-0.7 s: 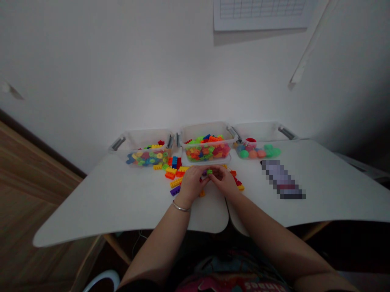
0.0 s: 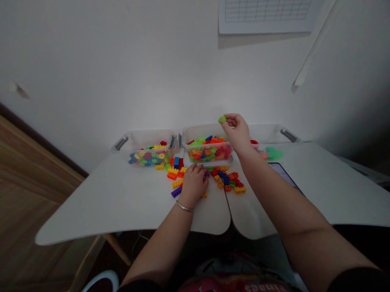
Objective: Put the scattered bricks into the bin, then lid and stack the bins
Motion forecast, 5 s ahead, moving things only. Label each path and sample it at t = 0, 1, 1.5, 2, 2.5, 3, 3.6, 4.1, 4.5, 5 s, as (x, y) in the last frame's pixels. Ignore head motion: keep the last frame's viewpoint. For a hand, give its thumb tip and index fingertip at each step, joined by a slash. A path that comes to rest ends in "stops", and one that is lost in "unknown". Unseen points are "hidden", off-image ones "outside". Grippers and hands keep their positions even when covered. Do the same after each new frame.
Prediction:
long red brick: (181, 163) (181, 163) (181, 163) (183, 165) (183, 167) (179, 167) (208, 170) (213, 178) (211, 182) (211, 186)
left hand: (206, 177)/(208, 171) (197, 167)/(200, 162) (183, 167)/(183, 162) (183, 165)/(182, 162) (186, 168)/(181, 167) (184, 166)/(182, 165) (212, 170)/(211, 169) (208, 171)/(208, 165) stops
right hand: (219, 122)/(221, 119) (223, 162)/(218, 158) (231, 174)/(225, 169) (232, 173)/(228, 169) (232, 174)/(227, 170) (232, 174)/(227, 169) (231, 173)/(227, 170) (228, 175)/(223, 170) (215, 184)/(210, 175) (214, 186)/(211, 186)

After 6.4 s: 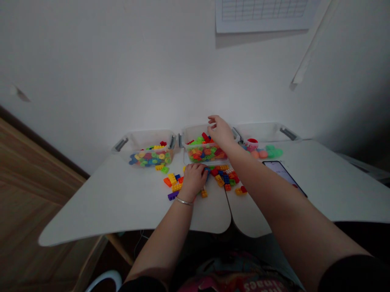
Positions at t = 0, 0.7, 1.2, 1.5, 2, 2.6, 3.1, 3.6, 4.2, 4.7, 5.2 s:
light blue brick: hidden (207, 175) (207, 174) (210, 170) (213, 168) (215, 165) (211, 119) (196, 139) stops
small red brick: (244, 189) (244, 189) (244, 189) (244, 189) (244, 189) (244, 189) hidden hidden (247, 187) (244, 178) (229, 168)
yellow brick: (239, 191) (239, 191) (239, 191) (239, 191) (239, 191) (239, 191) (239, 191) (239, 191) (241, 190) (236, 181) (223, 167)
left hand: (207, 170)/(206, 168) (204, 168)/(205, 164) (198, 166)/(199, 163) (195, 179)/(185, 171) (204, 175)/(199, 163) (207, 174)/(204, 165) (207, 173)/(204, 166) (207, 174)/(204, 166) (208, 173)/(205, 166) (208, 173)/(205, 165) (205, 169)/(203, 163)
right hand: (210, 127)/(208, 118) (208, 181)/(206, 169) (210, 179)/(207, 169) (211, 176)/(210, 165) (214, 174)/(214, 161) (216, 171)/(220, 159) (210, 125)/(220, 109) (223, 134)/(227, 120) (242, 191)/(240, 181) (237, 183)/(239, 180) (222, 172)/(224, 168)

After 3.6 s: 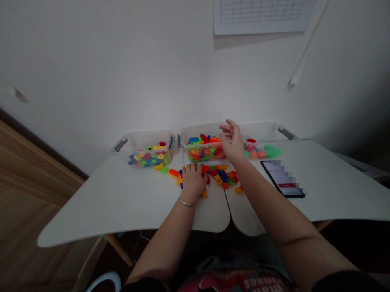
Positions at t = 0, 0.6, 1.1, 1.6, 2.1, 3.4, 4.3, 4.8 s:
small red brick: hidden (245, 186) (243, 178) (228, 168) (220, 175) hidden hidden hidden
yellow brick: (239, 190) (240, 190) (235, 180) (221, 167) (214, 174) (206, 168) (211, 172) (221, 159)
left hand: (206, 173)/(203, 166) (206, 173)/(204, 166) (207, 173)/(204, 165) (204, 169)/(202, 163) (215, 178)/(215, 171) (206, 171)/(205, 165) (206, 170)/(209, 168) (204, 174)/(206, 166)
right hand: (221, 134)/(225, 121) (240, 190)/(238, 180) (235, 182)/(237, 179) (221, 171)/(222, 167) (216, 178)/(216, 173) (228, 134)/(225, 131) (212, 176)/(212, 171) (220, 164)/(221, 158)

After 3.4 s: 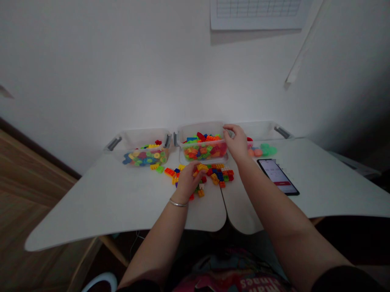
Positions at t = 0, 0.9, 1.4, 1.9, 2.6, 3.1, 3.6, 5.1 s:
yellow brick: (202, 167) (207, 172) (217, 158) (214, 126) hidden hidden hidden hidden
orange brick: hidden hidden hidden hidden (210, 171) (208, 171) (208, 165) (208, 135)
left hand: (202, 170)/(201, 164) (203, 170)/(206, 168) (200, 174)/(202, 166) (200, 174)/(202, 166) (203, 174)/(203, 167) (204, 175)/(204, 169) (202, 173)/(202, 168) (194, 171)/(195, 165)
right hand: (224, 133)/(221, 130) (208, 176)/(208, 171) (216, 163)/(218, 157) (217, 128)/(218, 127) (210, 174)/(205, 165) (210, 174)/(205, 168) (212, 169)/(211, 167) (204, 173)/(198, 169)

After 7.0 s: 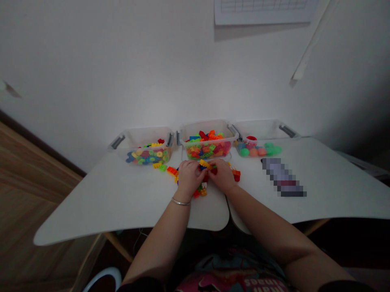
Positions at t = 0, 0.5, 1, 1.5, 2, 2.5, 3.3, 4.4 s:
long yellow brick: (205, 165) (221, 137) (201, 125) (190, 136) stops
small dark blue brick: (201, 168) (200, 166) (199, 165) (199, 165) (204, 169) (215, 163) (226, 131) hidden
right hand: (210, 169)/(208, 165) (220, 145)/(222, 139) (202, 130)/(207, 127) (207, 136)/(205, 126) (209, 175)/(202, 168) (214, 166)/(212, 159) (226, 131)/(225, 127) (236, 172)/(236, 169)

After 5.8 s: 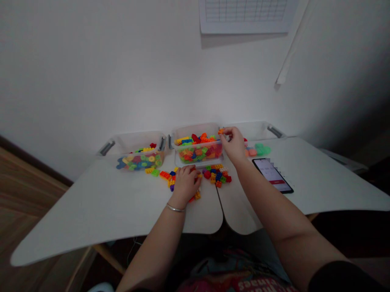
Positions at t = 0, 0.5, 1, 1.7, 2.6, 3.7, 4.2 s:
white brick: hidden hidden (226, 170) (227, 169) (219, 128) (217, 138) (217, 138)
right hand: (222, 134)/(224, 133) (226, 142)/(225, 139) (229, 172)/(224, 168) (229, 172)/(227, 167) (219, 130)/(222, 128) (227, 183)/(223, 172) (227, 177)/(223, 168)

